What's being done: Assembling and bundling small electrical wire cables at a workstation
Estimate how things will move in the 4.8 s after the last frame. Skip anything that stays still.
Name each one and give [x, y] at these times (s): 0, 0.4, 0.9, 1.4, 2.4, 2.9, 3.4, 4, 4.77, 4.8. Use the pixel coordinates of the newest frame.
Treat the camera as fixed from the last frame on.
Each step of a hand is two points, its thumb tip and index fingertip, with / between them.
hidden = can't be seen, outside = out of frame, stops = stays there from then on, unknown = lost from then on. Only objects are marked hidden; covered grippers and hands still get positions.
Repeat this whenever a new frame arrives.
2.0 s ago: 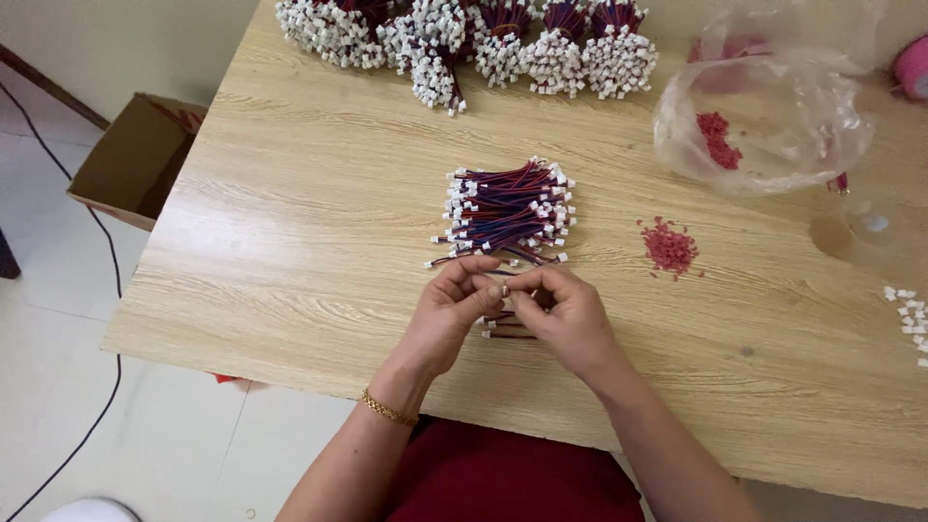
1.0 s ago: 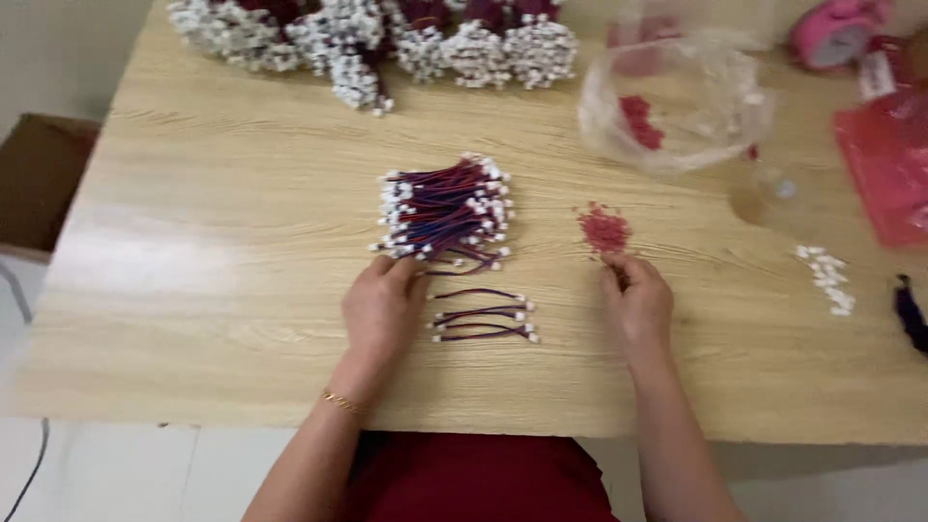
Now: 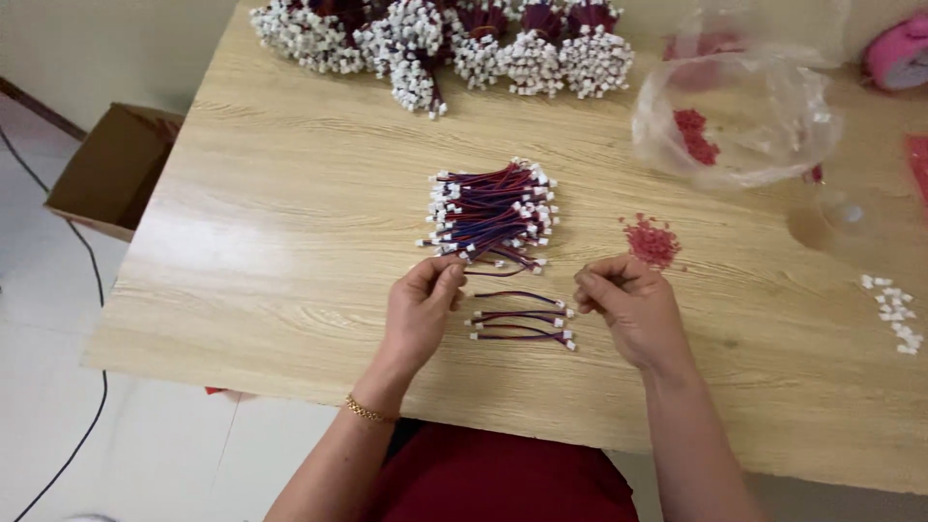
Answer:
short red-blue cable with white connectors: [497, 274] [501, 263] [504, 280] [529, 260] [503, 287] [508, 291] [511, 291] [513, 300] [522, 302] [523, 301]
left hand: [456, 270]/[463, 265] [476, 277]/[481, 270] [478, 274]/[485, 270] [483, 284]/[479, 266] [484, 295]/[476, 275] [490, 300]/[486, 280] [487, 302]/[481, 280] [493, 310]/[488, 292] [498, 315]/[492, 295] [498, 316]/[492, 296]
right hand: [583, 277]/[590, 271] [539, 273]/[532, 267] [527, 276]/[521, 272] [510, 290]/[506, 278] [493, 294]/[487, 288] [502, 298]/[494, 286] [502, 298]/[496, 284] [505, 315]/[500, 298] [513, 321]/[512, 312] [512, 323]/[512, 313]

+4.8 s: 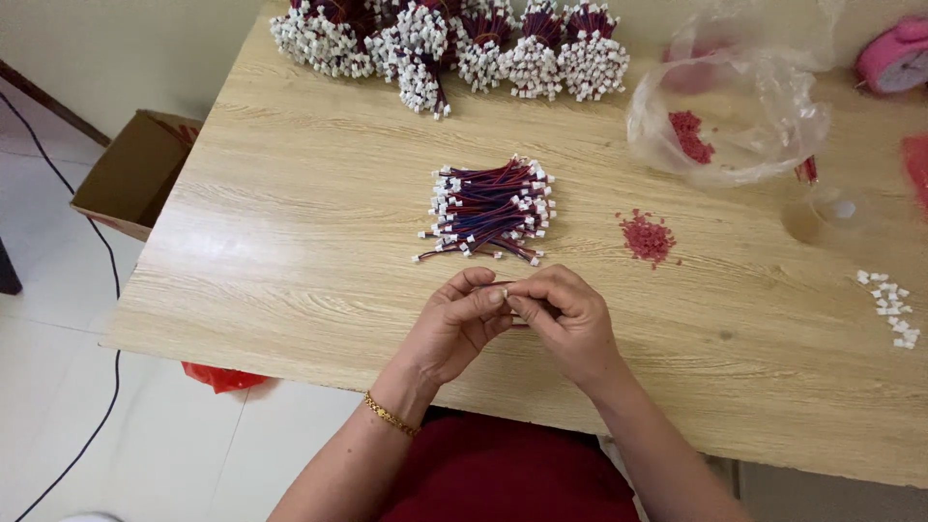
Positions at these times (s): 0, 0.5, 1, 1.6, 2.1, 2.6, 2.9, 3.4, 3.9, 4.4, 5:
short red-blue cable with white connectors: hidden hidden hidden [481, 251] [479, 253] [472, 253] [480, 251] [499, 219] [493, 237] [495, 241] [500, 242]
left hand: [496, 297]/[491, 279] [499, 292]/[493, 270] [471, 281]/[469, 268] [474, 260]/[467, 245] [467, 258]/[464, 249] [456, 244]/[456, 239] [463, 228]/[463, 220] [480, 210]/[473, 196] [479, 220]/[475, 204] [478, 226]/[474, 211] [487, 231]/[482, 215]
right hand: [507, 298]/[506, 288] [509, 297]/[504, 285] [511, 281]/[499, 269] [615, 217]/[624, 210] [615, 194]/[623, 201] [561, 254]/[558, 248] [506, 238]/[506, 227] [497, 202]/[497, 193] [488, 216]/[484, 209] [492, 223]/[486, 217] [494, 226]/[490, 220]

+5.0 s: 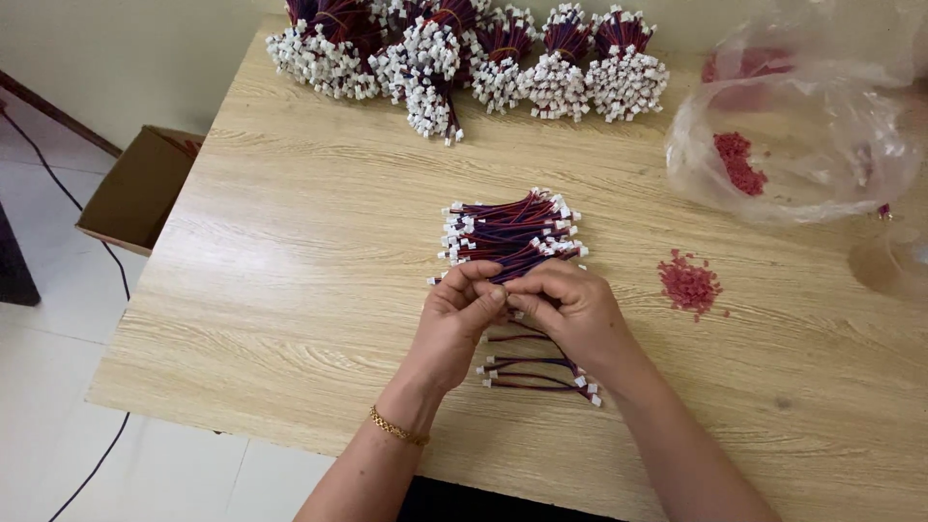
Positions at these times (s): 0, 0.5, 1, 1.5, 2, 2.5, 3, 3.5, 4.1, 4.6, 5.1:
short red-blue cable with white connectors: [522, 336] [522, 336] [522, 336] [522, 336] [497, 375] [509, 372] stops
short red-blue cable with white connectors: [539, 331] [539, 331] [539, 331] [539, 331] [509, 356] stops
short red-blue cable with white connectors: [516, 300] [519, 303] [517, 314] [559, 334] [558, 365] [535, 360] stops
short red-blue cable with white connectors: hidden hidden [596, 307] [596, 307] [596, 307] [575, 293] [531, 320] [538, 310] [542, 303] [515, 298] [517, 302]
short red-blue cable with white connectors: [539, 387] [539, 387] [539, 387] [539, 387] [525, 409] [536, 408] stops
short red-blue cable with white connectors: [536, 376] [536, 376] [536, 376] [536, 376] [518, 398] [530, 397] stops
short red-blue cable with white connectors: [535, 361] [535, 361] [535, 361] [535, 361] [511, 387] [522, 387] stops
left hand: [501, 290]/[496, 270] [502, 308]/[500, 280] [501, 325]/[500, 304] [499, 300]/[502, 297] [487, 266]/[500, 265] [435, 321]/[454, 308] [496, 325]/[493, 293] [490, 311]/[496, 298] [492, 295]/[494, 286] stops
right hand: [509, 294]/[505, 287] [511, 306]/[498, 296] [556, 319]/[553, 287] [548, 342]/[533, 330] [524, 382]/[508, 378] [587, 296]/[592, 276] [559, 325]/[567, 321] [692, 321]/[710, 321] [671, 310]/[676, 305] [521, 306]/[518, 292] [510, 304]/[505, 297]

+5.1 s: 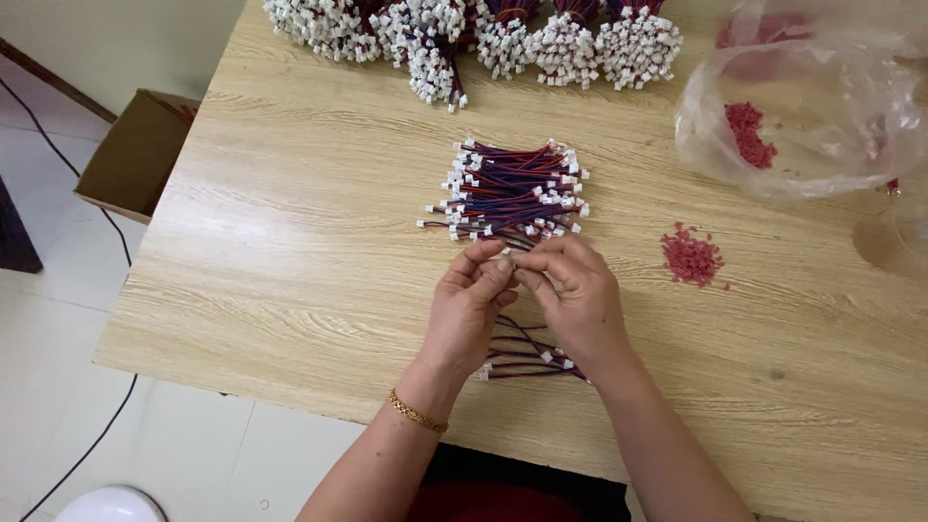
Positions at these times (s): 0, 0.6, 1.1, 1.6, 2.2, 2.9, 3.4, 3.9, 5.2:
short red-blue cable with white connectors: [522, 270] [523, 272] [530, 287] [534, 317] stops
short red-blue cable with white connectors: hidden hidden hidden [519, 248] [522, 256] [525, 278] [522, 273] [526, 282] [533, 289]
left hand: [505, 262]/[500, 247] [505, 265]/[499, 246] [499, 273]/[502, 260] [496, 235]/[494, 228] [485, 258]/[489, 250] [504, 271]/[510, 263] [500, 271]/[494, 252] [508, 278]/[503, 257] [509, 283]/[505, 257]
right hand: [516, 269]/[512, 261] [517, 275]/[513, 264] [520, 286]/[508, 275] [708, 284]/[710, 269] [743, 290]/[748, 292] [542, 277]/[536, 269] [524, 281]/[522, 272] [519, 285]/[513, 276] [523, 302]/[515, 286]

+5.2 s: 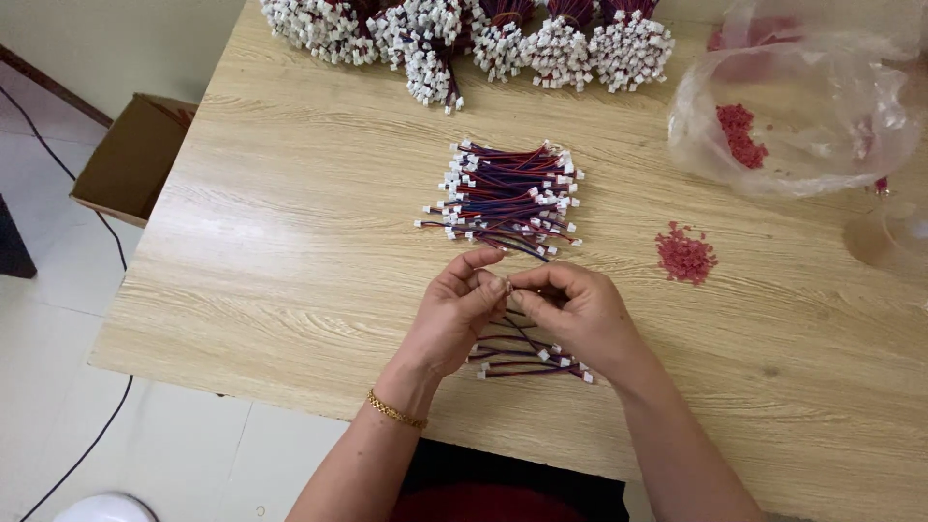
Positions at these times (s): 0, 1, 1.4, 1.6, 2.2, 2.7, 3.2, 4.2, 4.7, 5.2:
short red-blue cable with white connectors: [528, 289] [525, 291] [532, 312] stops
short red-blue cable with white connectors: hidden [512, 244] [511, 242] [508, 246] [524, 251] [532, 262] [538, 284] [528, 284] [527, 285] [529, 296]
left hand: [504, 281]/[500, 256] [503, 285]/[503, 261] [459, 239]/[460, 224] [454, 238]/[455, 229] [482, 260]/[481, 253] [503, 282]/[497, 269] [500, 274]/[499, 260] [505, 282]/[502, 263] [502, 280]/[501, 260] [500, 292]/[502, 275]
right hand: [517, 300]/[509, 284] [514, 293]/[503, 284] [549, 295]/[534, 284] [654, 285]/[652, 272] [695, 298]/[683, 278] [672, 296]/[677, 282] [649, 282]/[651, 279] [515, 285]/[513, 278] [509, 286]/[511, 276] [512, 299]/[503, 286]

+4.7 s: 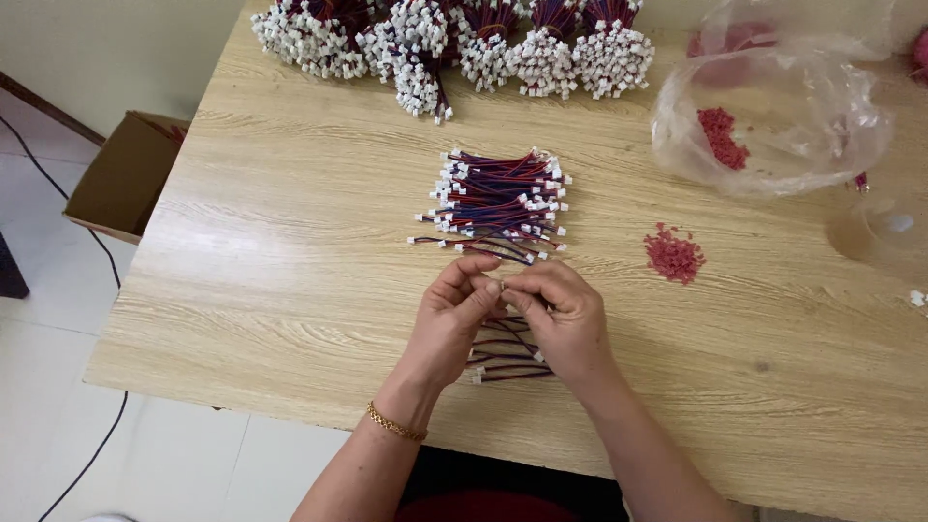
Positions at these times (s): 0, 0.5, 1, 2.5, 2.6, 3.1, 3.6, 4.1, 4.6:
short red-blue cable with white connectors: [519, 289] [522, 300] [517, 316] stops
short red-blue cable with white connectors: hidden [494, 245] [499, 248] [533, 289] stops
left hand: [495, 284]/[493, 265] [493, 296]/[494, 279] [462, 252]/[460, 239] [485, 284]/[487, 277] stops
right hand: [501, 290]/[503, 279] [504, 302]/[495, 290] [518, 300]/[505, 288] [645, 285]/[649, 275] [640, 281]/[646, 275] [653, 277]/[656, 276] [641, 283]/[648, 283] [635, 279]/[642, 274] [648, 277]/[648, 278]

